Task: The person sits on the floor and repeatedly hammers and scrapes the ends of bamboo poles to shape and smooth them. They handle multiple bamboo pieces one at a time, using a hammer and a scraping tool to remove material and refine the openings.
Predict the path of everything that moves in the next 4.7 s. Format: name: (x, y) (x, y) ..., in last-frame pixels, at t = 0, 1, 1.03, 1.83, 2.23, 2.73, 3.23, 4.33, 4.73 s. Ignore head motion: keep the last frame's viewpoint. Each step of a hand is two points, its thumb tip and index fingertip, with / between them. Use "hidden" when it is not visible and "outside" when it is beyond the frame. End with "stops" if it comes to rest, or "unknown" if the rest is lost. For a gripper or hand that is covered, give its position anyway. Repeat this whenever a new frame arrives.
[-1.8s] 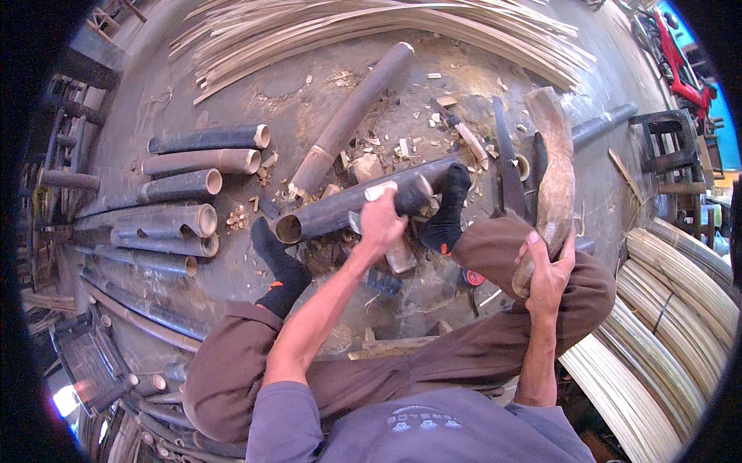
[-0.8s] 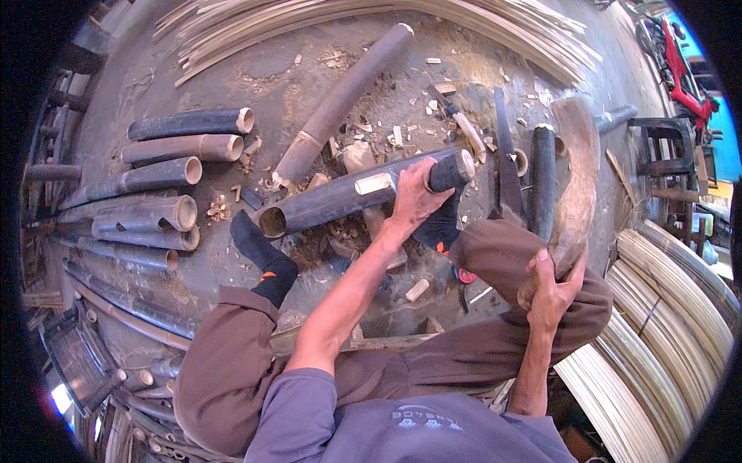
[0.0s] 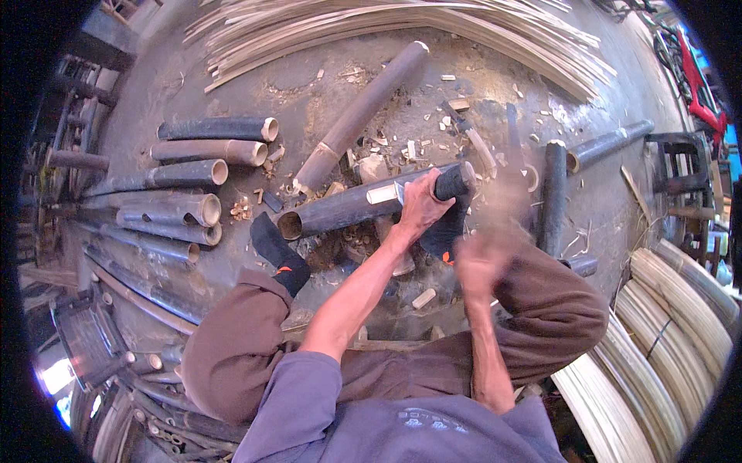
wooden club mallet: (501, 203) (432, 167) (415, 162) (262, 137) (196, 199) (96, 213) (461, 122) (467, 176) (468, 170)
chisel with black wrapped handle: (443, 185) (286, 198) (297, 213) (318, 214) (344, 213) (386, 212) (440, 211) (431, 180) (431, 182)
left hand: (446, 201)/(435, 180) (308, 189)/(298, 184) (314, 199)/(304, 192) (332, 208)/(320, 200) (340, 209)/(324, 195) (334, 217)/(319, 200) (458, 218)/(444, 197) (447, 188)/(432, 176) (443, 192)/(428, 180)
right hand: (495, 234)/(519, 225) (419, 234)/(458, 195) (414, 232)/(453, 189) (310, 217)/(324, 130) (265, 226)/(230, 164) (207, 244)/(174, 190) (472, 223)/(511, 160) (477, 224)/(504, 201) (484, 214)/(501, 193)

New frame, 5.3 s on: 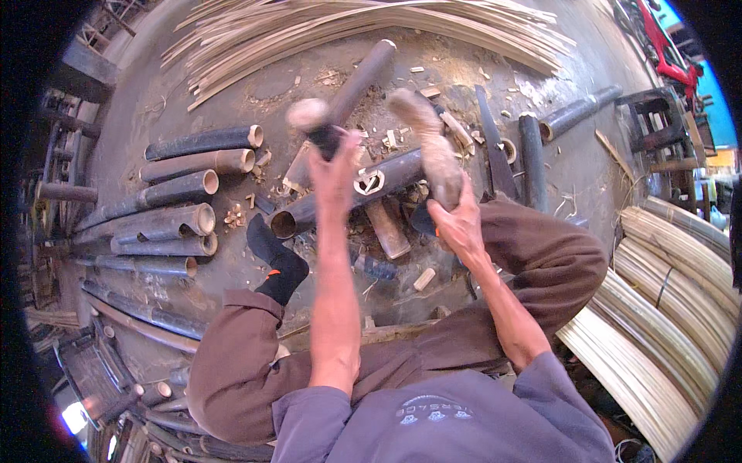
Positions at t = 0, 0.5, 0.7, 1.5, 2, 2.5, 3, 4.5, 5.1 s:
wooden club mallet: (434, 147) (190, 150) (294, 209) (521, 128) (486, 170) (546, 168) (594, 196) (463, 155) (270, 291)
chisel with black wrapped handle: (326, 139) (325, 217) (332, 217) (449, 179) (422, 170) (426, 180) (425, 171) (355, 177) (318, 208)
left hand: (357, 142)/(345, 134) (339, 204)/(320, 197) (346, 202)/(325, 205) (461, 185)/(445, 169) (434, 184)/(419, 168) (438, 192)/(429, 173) (435, 186)/(426, 163) (377, 169)/(369, 165) (334, 201)/(320, 195)
right hand: (434, 202)/(459, 168) (265, 197)/(248, 125) (331, 208)/(298, 180) (510, 188)/(544, 155) (473, 214)/(497, 192) (514, 215)/(541, 199) (517, 207)/(522, 203) (443, 216)/(469, 191) (329, 328)/(312, 275)

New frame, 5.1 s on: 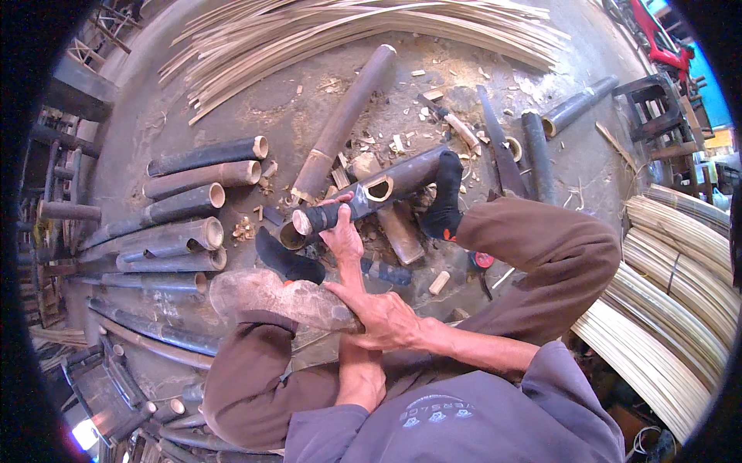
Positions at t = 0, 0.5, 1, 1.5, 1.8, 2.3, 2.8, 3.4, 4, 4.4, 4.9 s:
wooden club mallet: (288, 301) (247, 310) (296, 240) (260, 282) (310, 234) (539, 170) (456, 166) (249, 315) (278, 288) (394, 174) (459, 178)
chisel with black wrapped handle: (330, 215) (326, 212) (335, 206) (336, 213) (350, 208) (443, 182) (421, 166) (331, 203) (344, 217) (375, 194) (419, 165)
left hand: (347, 207)/(332, 201) (355, 199)/(343, 194) (358, 199)/(347, 195) (356, 205)/(345, 199) (362, 200)/(354, 199) (457, 192)/(444, 171) (428, 175)/(417, 157) (348, 198)/(340, 191) (359, 208)/(354, 206) (430, 184)/(410, 178) (428, 173)/(413, 156)
right hand: (350, 336)/(331, 282) (325, 324)/(321, 258) (315, 310)/(314, 251) (301, 323)/(308, 276) (343, 273)/(351, 222) (543, 218)/(531, 213) (451, 213)/(466, 204) (324, 341)/(311, 280) (340, 320)/(340, 266) (436, 246)/(455, 209) (460, 204)/(473, 200)

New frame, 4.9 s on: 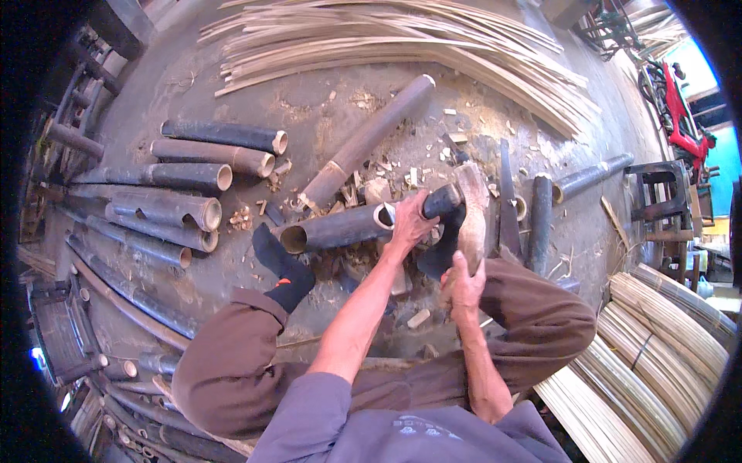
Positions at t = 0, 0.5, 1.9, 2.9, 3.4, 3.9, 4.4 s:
wooden club mallet: (471, 229) (492, 214) (487, 205) stops
chisel with black wrapped handle: (434, 205) (406, 312) (382, 337) stops
curved carving knife with dark handle: (351, 282) (351, 282) (468, 263) (384, 260) (406, 231) (387, 252) (394, 247)
left hand: (438, 212)/(429, 192) (395, 323)/(399, 308) (360, 238)/(356, 198) (411, 238)/(388, 256) (391, 207)/(409, 213) (377, 236)/(386, 254) (387, 230)/(396, 242)
right hand: (461, 251)/(474, 248) (490, 213)/(508, 207) (451, 271)/(483, 227) (377, 252)/(395, 236) (404, 236)/(401, 220) (381, 269)/(380, 246) (394, 266)/(387, 235)

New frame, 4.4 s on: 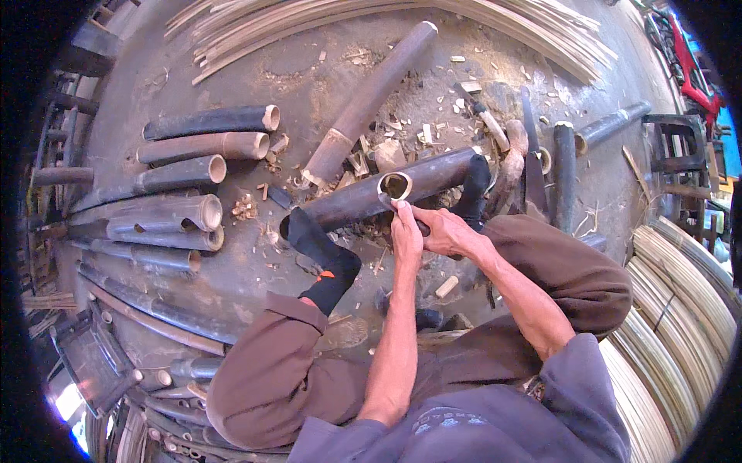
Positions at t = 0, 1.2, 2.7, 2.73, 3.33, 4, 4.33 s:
curved carving knife with dark handle: (412, 220) (413, 233) (361, 208) (371, 204) (431, 261) (370, 126) (353, 157)
left hand: (402, 203)/(413, 212) (426, 203)/(408, 229) (389, 183)/(370, 188) (386, 175)/(368, 174) (374, 213)/(361, 172) (311, 127)/(336, 119) (305, 130)/(316, 125)
right hand: (414, 242)/(403, 206) (397, 229)/(412, 195) (361, 202)/(384, 190) (360, 194)/(384, 189) (443, 292)/(443, 242) (363, 90)/(352, 113) (325, 138)/(325, 145)

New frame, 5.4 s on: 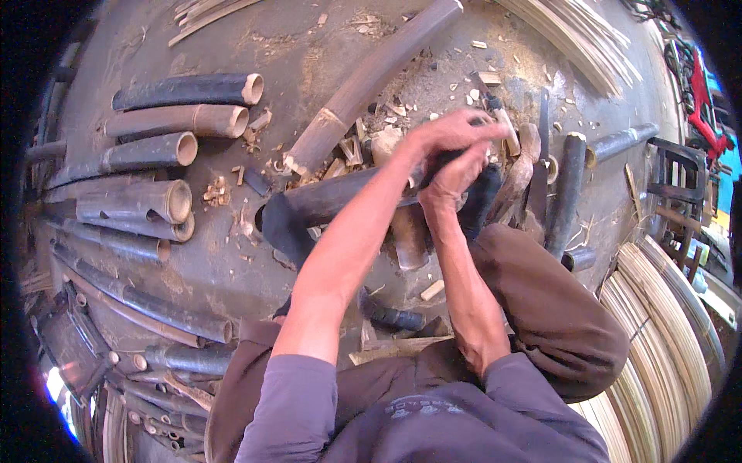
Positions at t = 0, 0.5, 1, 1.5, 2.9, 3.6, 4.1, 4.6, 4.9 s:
curved carving knife with dark handle: (446, 156) (339, 207) (352, 154) (352, 148) (445, 177) (340, 195) (446, 180) (435, 251) (416, 255)
left hand: (505, 133)/(491, 130) (288, 173)/(282, 164) (318, 94)/(321, 100) (350, 74)/(357, 84) (508, 156)/(501, 150) (279, 167)/(288, 159) (507, 156)/(500, 149) (403, 182)/(420, 204) (404, 212)/(423, 215)
right hand: (487, 138)/(469, 122) (299, 180)/(297, 179) (330, 101)/(315, 121) (360, 90)/(352, 90) (491, 164)/(484, 139) (302, 163)/(300, 162) (487, 154)/(480, 143) (424, 272)/(464, 252) (407, 302)/(437, 261)

